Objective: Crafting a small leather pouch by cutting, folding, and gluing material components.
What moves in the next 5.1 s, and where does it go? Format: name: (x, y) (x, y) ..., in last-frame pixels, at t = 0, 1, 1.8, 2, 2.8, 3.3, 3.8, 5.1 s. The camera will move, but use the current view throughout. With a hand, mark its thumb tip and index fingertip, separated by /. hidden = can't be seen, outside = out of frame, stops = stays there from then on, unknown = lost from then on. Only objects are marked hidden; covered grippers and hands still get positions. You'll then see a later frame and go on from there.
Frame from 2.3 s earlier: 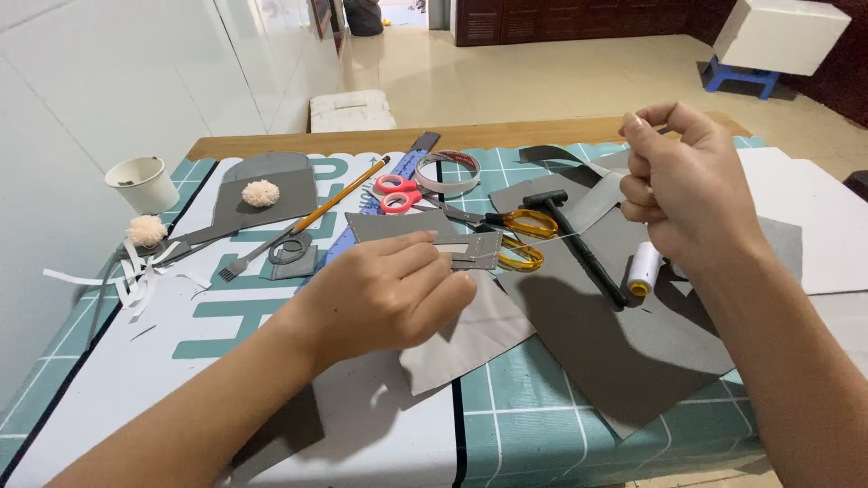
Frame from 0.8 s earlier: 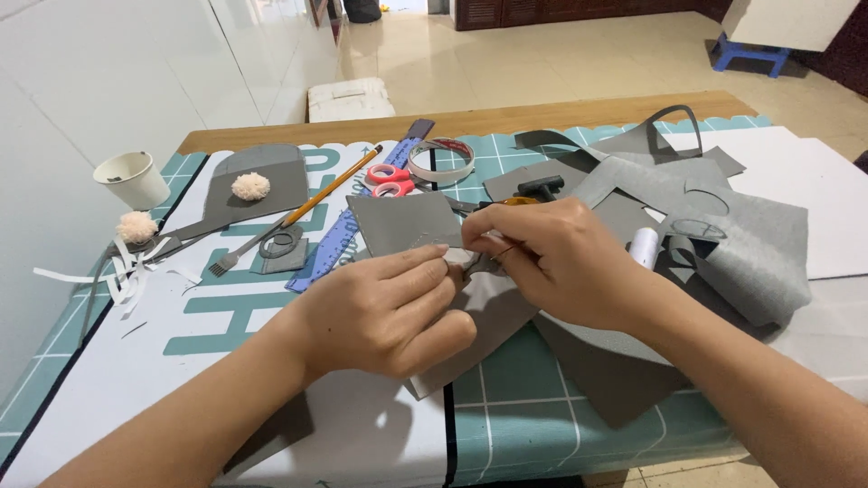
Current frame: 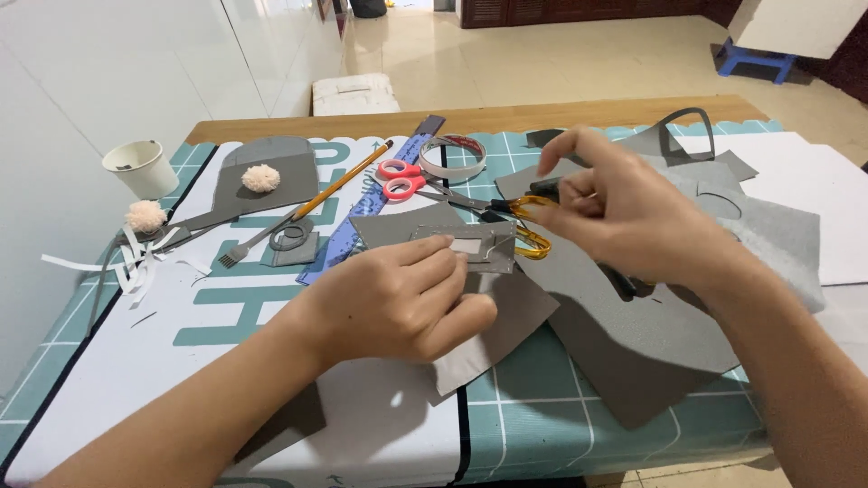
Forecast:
grey leather pouch piece with stitched window: (464, 290) (472, 283) (471, 286) (472, 286) (473, 287) (473, 283) (476, 290) (475, 313)
needle with white thread: (526, 207) (493, 251) (492, 255) (492, 256) (491, 243) (500, 234) (573, 144) (678, 71)
left hand: (482, 284)/(445, 308) (479, 266)/(439, 298) (483, 273)/(437, 303) (483, 270)/(440, 300) (493, 291)/(446, 305) (483, 280)/(445, 307) (489, 291)/(446, 313) (494, 304)/(496, 304)
right hand: (536, 211)/(537, 186) (500, 252)/(503, 261) (505, 252)/(505, 264) (506, 253)/(504, 260) (509, 237)/(499, 236) (526, 239)/(499, 231) (605, 140)/(570, 139) (671, 73)/(696, 53)

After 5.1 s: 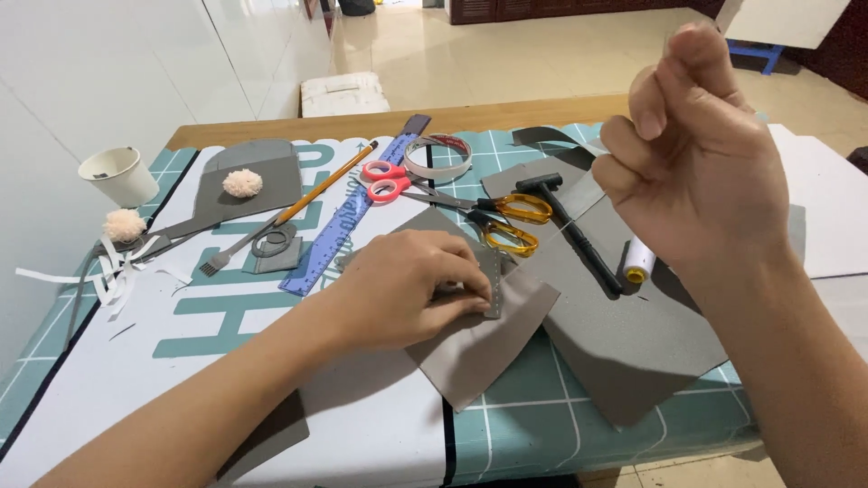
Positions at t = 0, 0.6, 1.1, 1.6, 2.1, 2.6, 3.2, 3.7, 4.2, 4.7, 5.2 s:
grey leather pouch piece with stitched window: (468, 314) (437, 318) (432, 314) (424, 309) stops
orange-handled scissors: (488, 213) (488, 213) (488, 213) (488, 213) (500, 223) (593, 207) (555, 279) (540, 296) (532, 310) (521, 291) (464, 264)
needle with white thread: (665, 68) (560, 168) (460, 261) (458, 220) (432, 185) (411, 181) (412, 185) (411, 186) (418, 189) (386, 161) (254, 203)
left hand: (487, 305)/(489, 305) (453, 288)/(454, 293) (459, 264)/(466, 290) (443, 216)/(469, 225) (422, 190)/(448, 184) (420, 191)/(438, 188) (421, 197)/(439, 192) (420, 198)/(440, 193) (427, 201)/(443, 201) (390, 163)/(406, 163) (258, 204)/(272, 211)
right hand: (658, 69)/(682, 49) (605, 105)/(592, 76) (524, 156)/(540, 115) (523, 240)/(499, 190) (530, 240)/(525, 191) (610, 224)/(579, 188) (602, 280)/(555, 251) (582, 290)/(538, 265) (582, 308)/(536, 285) (562, 287)/(525, 257) (497, 234)/(480, 224)

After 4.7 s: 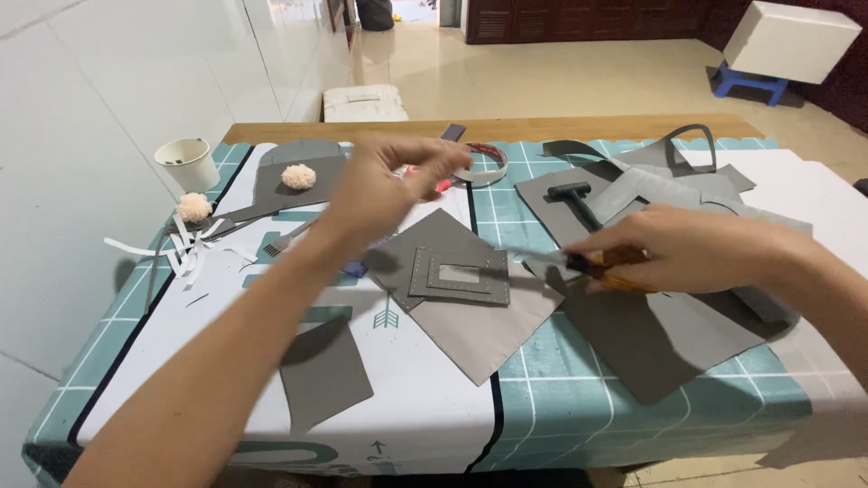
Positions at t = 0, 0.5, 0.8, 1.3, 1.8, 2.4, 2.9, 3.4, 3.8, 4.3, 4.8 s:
grey leather pouch piece with stitched window: (465, 294) (465, 294) (465, 294) (465, 294) (459, 293) (456, 291) (455, 295) (457, 295) (453, 296) stops
orange-handled scissors: (583, 266) (556, 239) (572, 236) stops
needle with white thread: (458, 156) (348, 185) hidden hidden hidden hidden hidden hidden hidden hidden hidden
left hand: (463, 157)/(474, 159) (355, 185)/(360, 193) (312, 266)/(336, 210) (462, 273)/(465, 229) (459, 262)/(452, 249) (440, 245)/(426, 239) (444, 249)/(427, 236) (442, 251)/(427, 236) (440, 254)/(405, 254) (375, 265)/(341, 257) (368, 274)/(355, 269)
right hand: (599, 278)/(562, 252) (544, 228)/(525, 219) (500, 257)/(518, 262) (507, 256)/(498, 235) (491, 224)/(479, 213) (504, 253)/(481, 230) (506, 252)/(485, 236) (510, 264)/(485, 236) (509, 271)/(468, 255) (499, 291)/(470, 257) (493, 294)/(467, 253)

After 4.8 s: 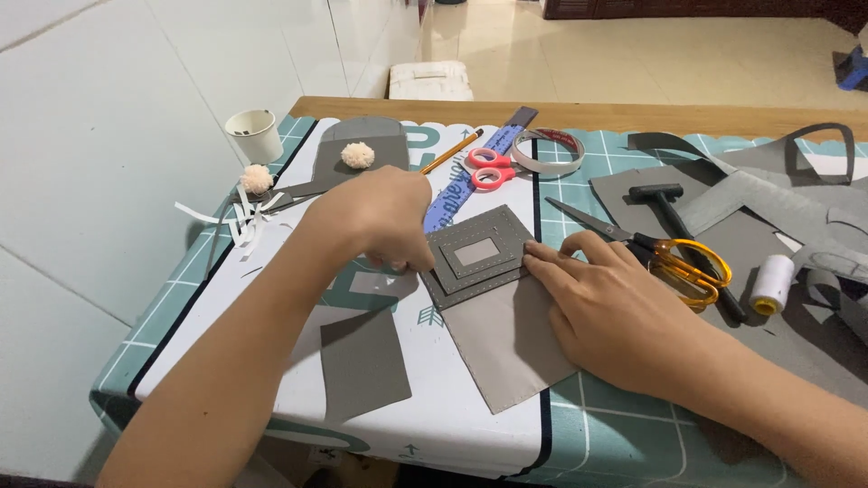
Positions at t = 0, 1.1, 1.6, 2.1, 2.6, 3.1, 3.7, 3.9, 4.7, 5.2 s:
grey leather pouch piece with stitched window: (500, 298) (500, 298) (500, 298) (500, 298) (506, 298) (513, 298) (512, 308) (519, 332) (534, 308) (530, 307)
small black hammer: (685, 241) (685, 241) (685, 241) (685, 241) (685, 241) (685, 241) (685, 241) (690, 241) (673, 243) (657, 267)
left hand: (416, 266)/(403, 259) (503, 227)/(475, 222) (509, 220)/(469, 220) (435, 260)/(411, 211) (439, 244)/(427, 242) (448, 256)/(433, 240) (460, 282)/(468, 250) (470, 286)/(486, 233) (547, 270)/(551, 245) (537, 287)/(549, 239)
right hand: (549, 303)/(524, 253) (553, 303)/(523, 253) (475, 354)/(468, 258) (473, 378)/(450, 282) (498, 302)/(481, 239) (534, 263)/(524, 216) (667, 212)/(720, 227) (694, 224)/(718, 255) (709, 259)/(677, 237) (717, 282)/(683, 256)

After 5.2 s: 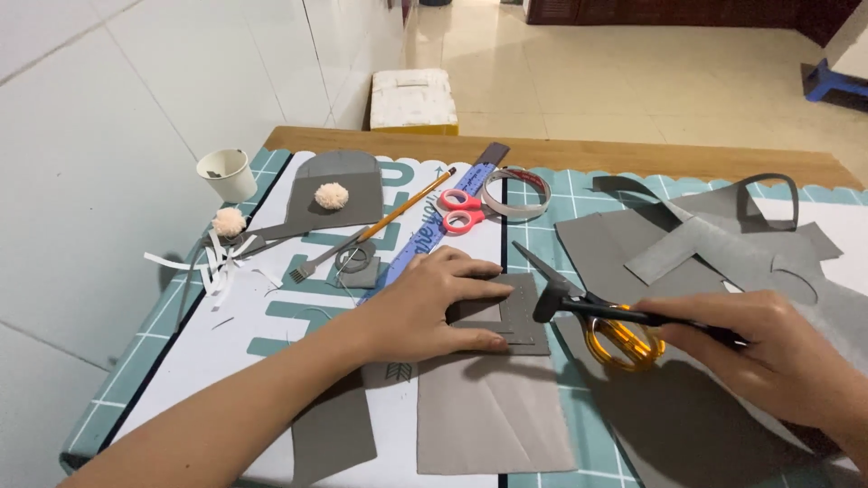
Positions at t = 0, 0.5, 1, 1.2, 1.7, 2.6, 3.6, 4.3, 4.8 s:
grey leather pouch piece with stitched window: (491, 366) (491, 366) (491, 366) (491, 366) (491, 366) (503, 385) stops
small black hammer: (617, 313) (618, 313) (606, 303) (605, 300) (609, 285) (609, 299) (550, 290) (520, 299) (534, 312)
left hand: (501, 346)/(515, 292) (502, 350)/(513, 281) (501, 348)/(508, 304) (500, 346)/(511, 301) (455, 319)/(440, 277) (448, 339)/(443, 295) (444, 296)/(440, 302) (432, 296)/(436, 297) (434, 295)/(438, 299)
right hand: (667, 336)/(639, 308) (646, 331)/(619, 308) (625, 320)/(606, 303) (630, 321)/(613, 297) (634, 311)/(620, 284) (632, 320)/(614, 296) (581, 314)/(561, 288) (541, 333)/(517, 304) (555, 336)/(541, 308)

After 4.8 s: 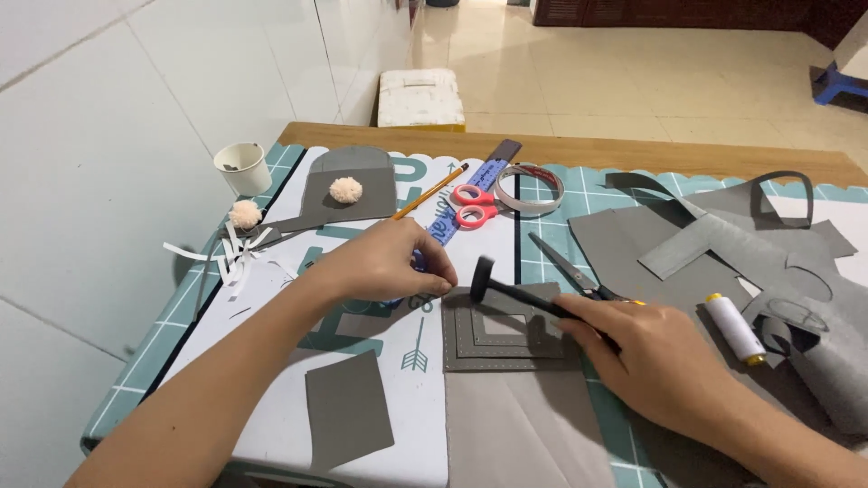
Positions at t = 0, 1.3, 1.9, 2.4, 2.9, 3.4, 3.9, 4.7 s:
grey leather pouch piece with stitched window: (518, 380) (518, 380) (518, 380) (507, 368) (508, 376) (505, 366) (497, 375) (497, 375)
small black hammer: (545, 306) (596, 272) (596, 275) (597, 274) (597, 278) (592, 281) (591, 270) (534, 316)
left hand: (448, 287)/(451, 291) (452, 345)/(456, 354) (464, 387)/(459, 339) (449, 326)/(459, 339) (442, 336)/(453, 347) (453, 323)/(457, 328) (469, 325)/(464, 266) (442, 319)/(464, 268)
right hand: (568, 328)/(554, 301) (623, 290)/(609, 276) (623, 292)/(606, 277) (626, 290)/(608, 276) (625, 296)/(605, 276) (621, 301)/(600, 276) (620, 292)/(607, 274) (560, 334)/(540, 312)

